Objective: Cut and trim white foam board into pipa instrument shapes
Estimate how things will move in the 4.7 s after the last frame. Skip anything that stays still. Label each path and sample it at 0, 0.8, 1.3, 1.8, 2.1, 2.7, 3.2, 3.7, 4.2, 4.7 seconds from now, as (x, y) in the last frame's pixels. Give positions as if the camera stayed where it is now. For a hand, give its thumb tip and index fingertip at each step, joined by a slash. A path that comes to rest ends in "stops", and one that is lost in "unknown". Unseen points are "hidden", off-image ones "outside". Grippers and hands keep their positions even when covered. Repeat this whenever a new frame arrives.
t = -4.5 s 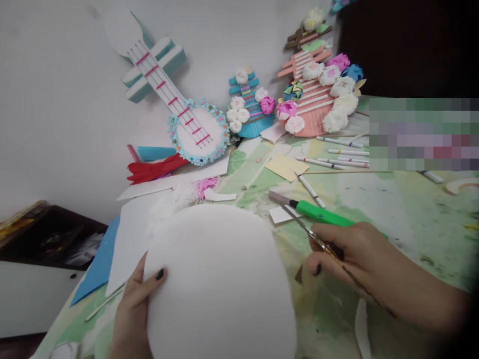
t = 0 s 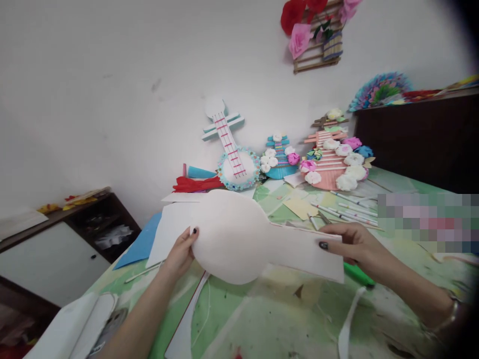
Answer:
white pipa-shaped foam board: (251, 241) (255, 216) (250, 220) (251, 218) stops
green utility knife: (353, 271) (312, 240) (318, 237) (296, 286) (297, 286) (295, 291) stops
left hand: (202, 228)/(203, 225) (258, 229)/(263, 231) (249, 231)/(258, 231) unknown
right hand: (319, 243)/(313, 242) (309, 250)/(304, 237) (313, 247)/(310, 235) (290, 292)/(280, 279) (289, 292)/(281, 277) (288, 295)/(282, 280) (289, 294)/(282, 280) (290, 292)/(281, 277) (289, 294)/(280, 280) (290, 296)/(281, 280)

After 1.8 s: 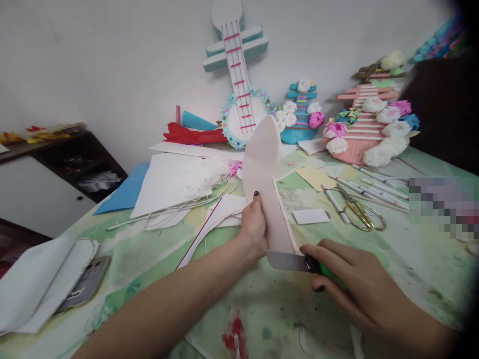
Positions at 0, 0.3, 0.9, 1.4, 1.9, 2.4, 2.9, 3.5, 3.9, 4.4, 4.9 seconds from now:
white pipa-shaped foam board: (263, 180) (264, 178) (265, 178) (266, 178) (265, 178) (266, 174) (266, 177) (272, 179) (274, 181) (268, 178) (264, 173)
green utility knife: (318, 266) (317, 265) (313, 269) (314, 269) (315, 267) (309, 269) (309, 268) (308, 271) (309, 274) (315, 264) (312, 263)
right hand: (315, 274)/(301, 256) (312, 273)/(300, 253) (310, 276)/(302, 257) (312, 275)/(301, 256) (313, 273)/(300, 253) (310, 275)/(298, 256) (310, 276)/(298, 256) (311, 277)/(297, 258) (307, 283)/(298, 266) (316, 271)/(302, 252) (311, 269)/(298, 251)

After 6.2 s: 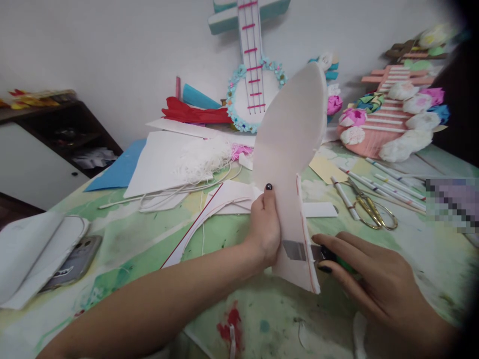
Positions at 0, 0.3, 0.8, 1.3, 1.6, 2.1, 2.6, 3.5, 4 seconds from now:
white pipa-shaped foam board: (287, 162) (289, 161) (288, 167) (298, 159) (305, 161) (309, 168) (308, 169) (315, 177) (309, 183)
green utility knife: (329, 255) (330, 253) (333, 249) (334, 254) (330, 256) (333, 257) (340, 244) (333, 245) (336, 239)
left hand: (272, 186)/(284, 201) (273, 188)/(284, 202) (271, 188)/(283, 200) (274, 186)/(284, 204) (282, 190)/(289, 208) (284, 196)/(294, 210) (282, 194)/(292, 206) (290, 197)/(298, 214) (289, 197)/(301, 212)
right hand: (326, 263)/(312, 244) (328, 259)/(316, 242) (332, 253)/(319, 237) (329, 258)/(316, 240) (326, 262)/(314, 243) (337, 262)/(314, 232) (338, 249)/(320, 224) (332, 253)/(314, 225) (335, 248)/(318, 219)

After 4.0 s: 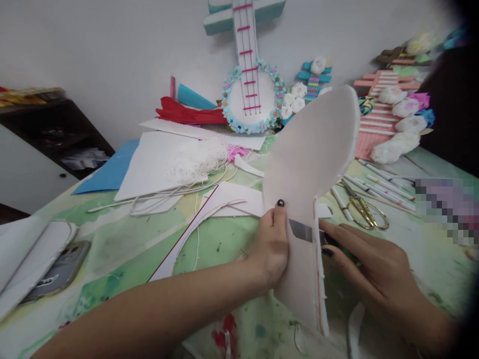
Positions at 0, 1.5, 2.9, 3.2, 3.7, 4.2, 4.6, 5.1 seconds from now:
white pipa-shaped foam board: (304, 184) (308, 196) (319, 202) (318, 202) (317, 204) (312, 194) (308, 191) (280, 170)
green utility knife: (331, 241) (339, 236) (350, 236) (350, 233) (349, 232) (349, 232) (356, 234) (391, 230)
left hand: (285, 199)/(296, 214) (302, 205)/(312, 208) (312, 215)/(322, 215) (313, 214)/(323, 211) (310, 214)/(323, 213) (304, 207)/(312, 212) (301, 199)/(312, 211) (284, 182)/(283, 182)
right hand: (330, 250)/(313, 221) (336, 245)/(320, 219) (342, 245)/(329, 215) (346, 241)/(337, 209) (343, 237)/(337, 207) (344, 240)/(331, 207) (348, 239)/(334, 211) (351, 230)/(344, 215)

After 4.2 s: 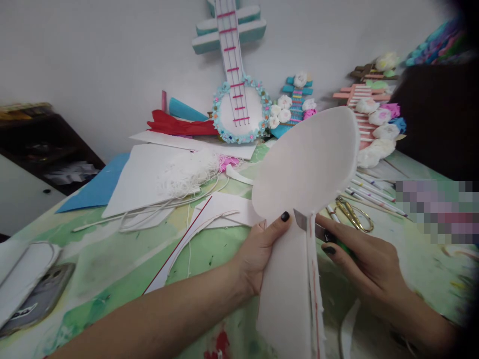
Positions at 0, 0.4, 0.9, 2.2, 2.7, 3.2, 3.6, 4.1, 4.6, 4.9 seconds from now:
white pipa-shaped foam board: (297, 202) (292, 201) (266, 181) (294, 200) (290, 189) (330, 194) (351, 196) (348, 195) (348, 195) (349, 190)
green utility knife: (331, 238) (337, 240) (368, 235) (442, 213) (447, 204) (362, 242) (372, 241) (371, 239) (369, 237) (369, 233)
left hand: (290, 216)/(299, 220) (286, 209)/(298, 220) (269, 193)/(270, 192) (267, 232)/(280, 225) (280, 220)/(295, 202) (315, 247)/(315, 223) (329, 256)/(335, 233) (331, 259)/(334, 230) (339, 265)/(336, 231) (323, 253)/(334, 222)
right hand: (328, 246)/(314, 216) (332, 245)/(317, 218) (333, 236)/(328, 221) (426, 210)/(413, 194) (419, 192)/(449, 164) (351, 237)/(339, 235) (363, 241)/(364, 256) (366, 240)/(353, 244) (365, 238)/(358, 252) (365, 236)/(346, 232)

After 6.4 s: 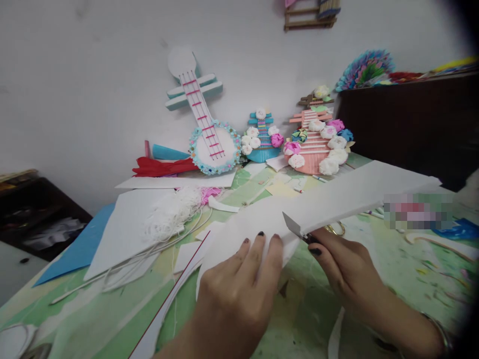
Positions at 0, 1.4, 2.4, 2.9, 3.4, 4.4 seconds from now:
white pipa-shaped foam board: (277, 219) (264, 214) (261, 217) (240, 211) (235, 203) (193, 201)
green utility knife: (311, 241) (313, 241) (357, 235) (354, 231) (352, 228) (311, 274)
left hand: (269, 269)/(280, 243) (252, 247)/(266, 228) (260, 261)/(275, 238) (228, 232)/(241, 219) (218, 215)/(223, 187) (240, 221)/(256, 215)
right hand: (310, 246)/(299, 244) (297, 241)/(294, 227) (318, 227)/(323, 240) unknown

